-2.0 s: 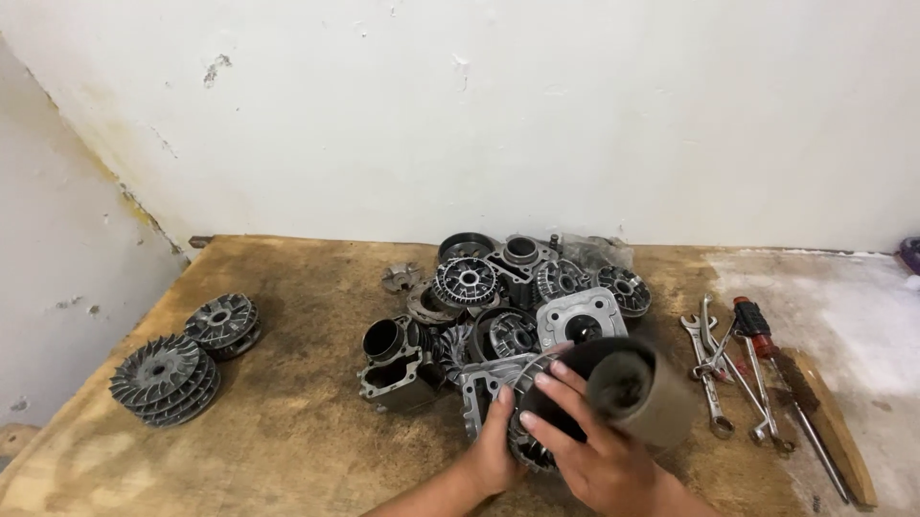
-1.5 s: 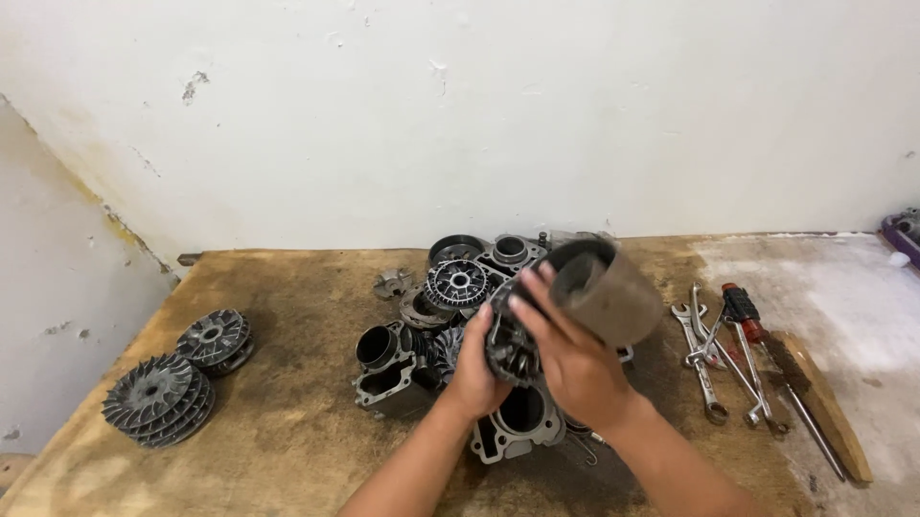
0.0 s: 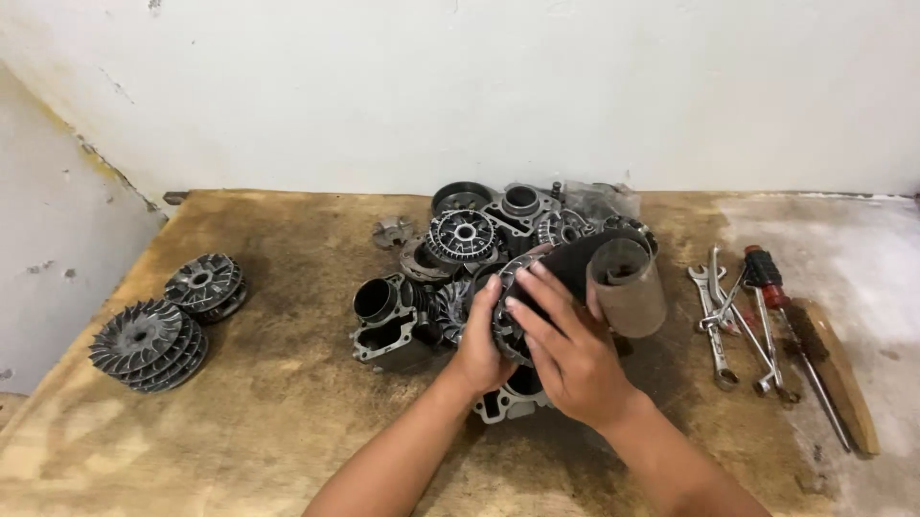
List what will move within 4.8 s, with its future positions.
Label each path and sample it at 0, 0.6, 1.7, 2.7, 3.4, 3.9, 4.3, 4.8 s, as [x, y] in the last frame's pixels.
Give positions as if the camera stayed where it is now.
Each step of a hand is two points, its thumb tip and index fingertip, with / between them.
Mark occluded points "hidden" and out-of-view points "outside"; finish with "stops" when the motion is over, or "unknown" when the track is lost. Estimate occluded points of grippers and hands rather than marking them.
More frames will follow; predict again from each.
round finned metal variator pulley: [515, 312] [513, 306] [516, 313] [515, 348] [520, 342] [507, 343] [501, 345] [509, 345]
roll of sandpaper: [615, 280] [621, 265] [639, 260] [636, 288] [653, 269] [639, 284] [621, 302] [645, 293]
left hand: [492, 278]/[543, 282] [491, 266]/[543, 273] [487, 288]/[530, 264] [485, 328]/[533, 317] [476, 320]/[540, 307] [470, 333]/[528, 317] stops
right hand: [528, 328]/[510, 295] [529, 299]/[509, 280] [539, 298]/[522, 271] [534, 339]/[519, 313] [554, 312]/[542, 280] [532, 334]/[517, 306] [526, 347]/[505, 326] [534, 332]/[520, 305]

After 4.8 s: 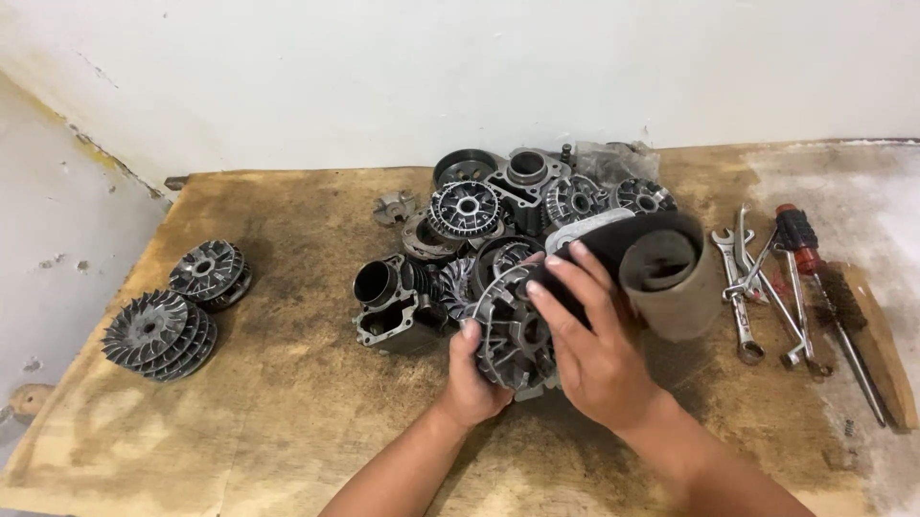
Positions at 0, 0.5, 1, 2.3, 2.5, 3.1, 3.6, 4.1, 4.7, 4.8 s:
roll of sandpaper: [661, 273] [647, 276] [670, 259] [663, 246] [654, 245] [653, 239] [646, 260] [647, 262] [651, 251] [655, 250]
left hand: [472, 322]/[529, 300] [487, 335]/[534, 309] [493, 358]/[541, 287] [500, 350]/[545, 281] [493, 349]/[544, 281] [475, 337]/[521, 283] [459, 330]/[514, 289] [457, 331]/[511, 290] [479, 341]/[532, 278] [487, 344]/[542, 280]
right hand: [541, 318]/[523, 291] [539, 333]/[518, 303] [570, 319]/[546, 279] [579, 324]/[546, 291] [576, 324]/[543, 298] [584, 321]/[548, 285] [599, 320]/[564, 269] [598, 328]/[566, 274] [592, 336]/[558, 287] [594, 328]/[560, 286]

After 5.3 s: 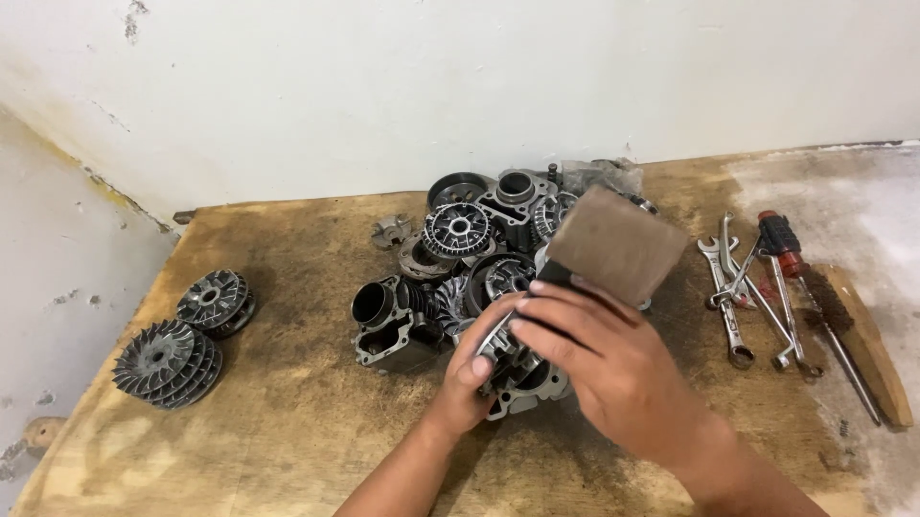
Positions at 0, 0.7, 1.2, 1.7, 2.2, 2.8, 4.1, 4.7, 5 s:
round finned metal variator pulley: [503, 349] [515, 349] [510, 339] [516, 335] [508, 331] [489, 327] [502, 337] [510, 338] [517, 331]
roll of sandpaper: [614, 250] [625, 264] [613, 248] [609, 253] [618, 229] [596, 291] [641, 252] [652, 252] [653, 241]
left hand: [492, 363]/[532, 299] [508, 377]/[543, 309] [482, 362]/[525, 300] [484, 361]/[529, 294] [523, 370]/[530, 286] [509, 368]/[516, 283] [517, 382]/[517, 291] [520, 394]/[519, 285] [533, 369]/[537, 280]
right hand: [555, 340]/[517, 320] [566, 335]/[526, 315] [555, 331]/[530, 284] [534, 341]/[537, 279] [562, 324]/[527, 301] [524, 355]/[495, 355] [553, 321]/[522, 290] [556, 319]/[528, 283] [562, 317]/[527, 294]

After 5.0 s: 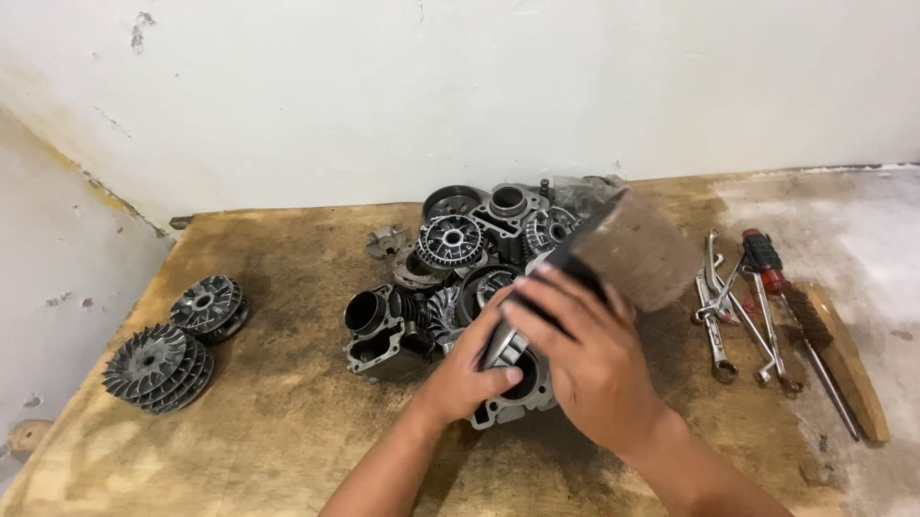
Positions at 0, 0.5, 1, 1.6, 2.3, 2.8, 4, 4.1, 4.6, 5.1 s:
roll of sandpaper: [632, 254] [609, 260] [606, 258] [616, 258] [596, 263] [609, 243] [596, 267] [607, 260] [631, 237] [619, 240]
left hand: [517, 378]/[524, 291] [513, 367]/[516, 278] [515, 367]/[516, 283] [510, 370]/[510, 280] [509, 376]/[512, 286] [508, 387]/[515, 293] [468, 353]/[501, 299] [465, 339]/[513, 309] [513, 391]/[514, 291] [524, 408]/[516, 296]
right hand: [546, 327]/[512, 303] [540, 326]/[508, 305] [522, 336]/[495, 309] [531, 335]/[499, 306] [535, 343]/[500, 322] [544, 335]/[512, 312] [563, 329]/[523, 280] [565, 327]/[527, 277] [574, 322]/[529, 287] [561, 335]/[517, 308]

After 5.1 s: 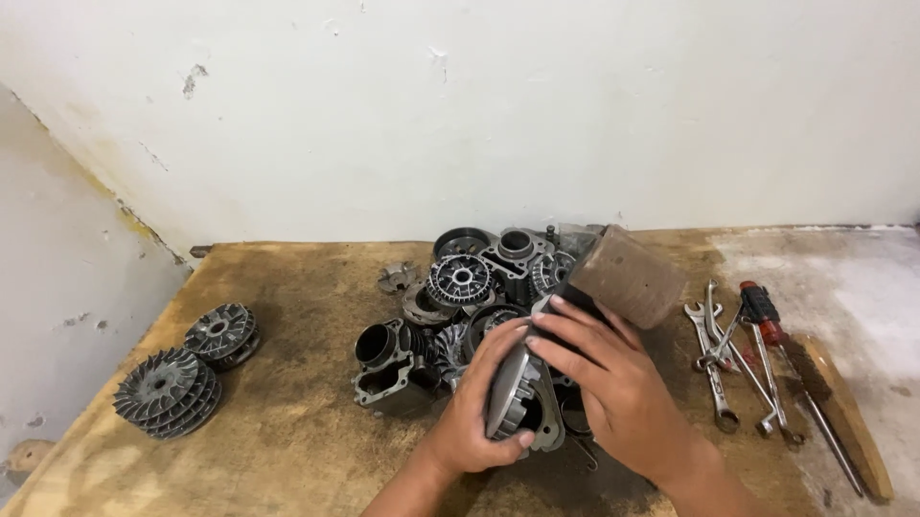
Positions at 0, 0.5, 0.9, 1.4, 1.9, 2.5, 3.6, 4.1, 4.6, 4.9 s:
round finned metal variator pulley: [512, 385] [500, 384] [502, 385] [499, 382] [504, 385] [514, 376] [515, 339] stops
roll of sandpaper: [625, 280] [594, 296] [600, 296] [606, 283] [608, 287] [631, 288] [637, 300] [622, 295] [633, 300] [633, 313]
left hand: [535, 436]/[529, 329] [523, 424]/[520, 326] [523, 429]/[523, 333] [522, 430]/[520, 331] [523, 433]/[522, 336] [530, 431]/[531, 325] [532, 382]/[538, 295] stops
right hand: [570, 368]/[530, 340] [548, 389]/[507, 369] [555, 373]/[515, 358] [562, 370]/[520, 355] [565, 370]/[526, 340] [537, 377]/[533, 333] [569, 344]/[533, 333] [548, 358]/[521, 354] [562, 345]/[528, 339] [560, 349]/[529, 348]

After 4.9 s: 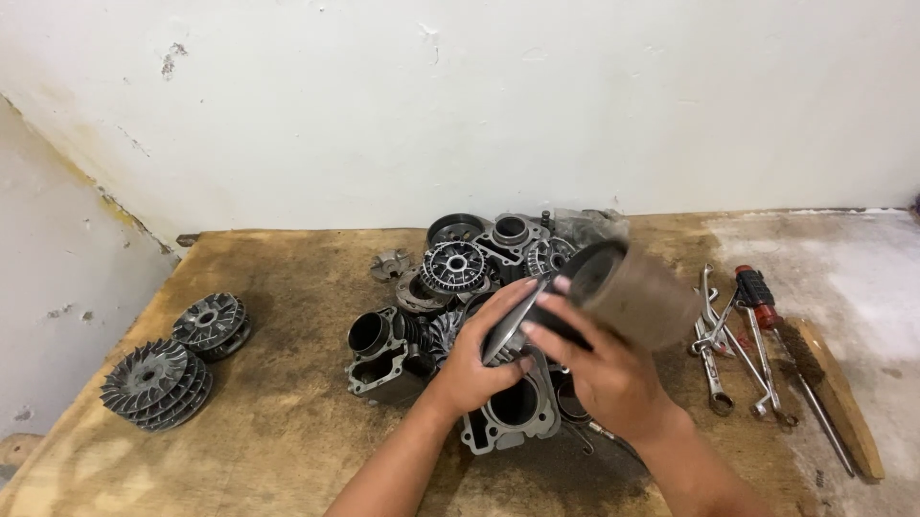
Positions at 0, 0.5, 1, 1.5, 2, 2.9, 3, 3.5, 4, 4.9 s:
round finned metal variator pulley: [510, 329] [510, 327] [512, 329] [506, 337] [511, 339] [508, 340] [511, 336] [525, 340] [522, 345] [509, 326]
roll of sandpaper: [630, 296] [621, 274] [626, 298] [620, 273] [627, 274] [623, 282] [634, 268] [643, 262] [630, 266] [627, 295]
right hand: [556, 334]/[524, 333] [547, 345]/[521, 345] [553, 331]/[523, 330] [546, 339]/[518, 334] [555, 334]/[523, 311] [549, 338]/[517, 317] [559, 329]/[526, 307] [549, 346]/[541, 293] [549, 343]/[530, 310] [551, 329]/[521, 333]

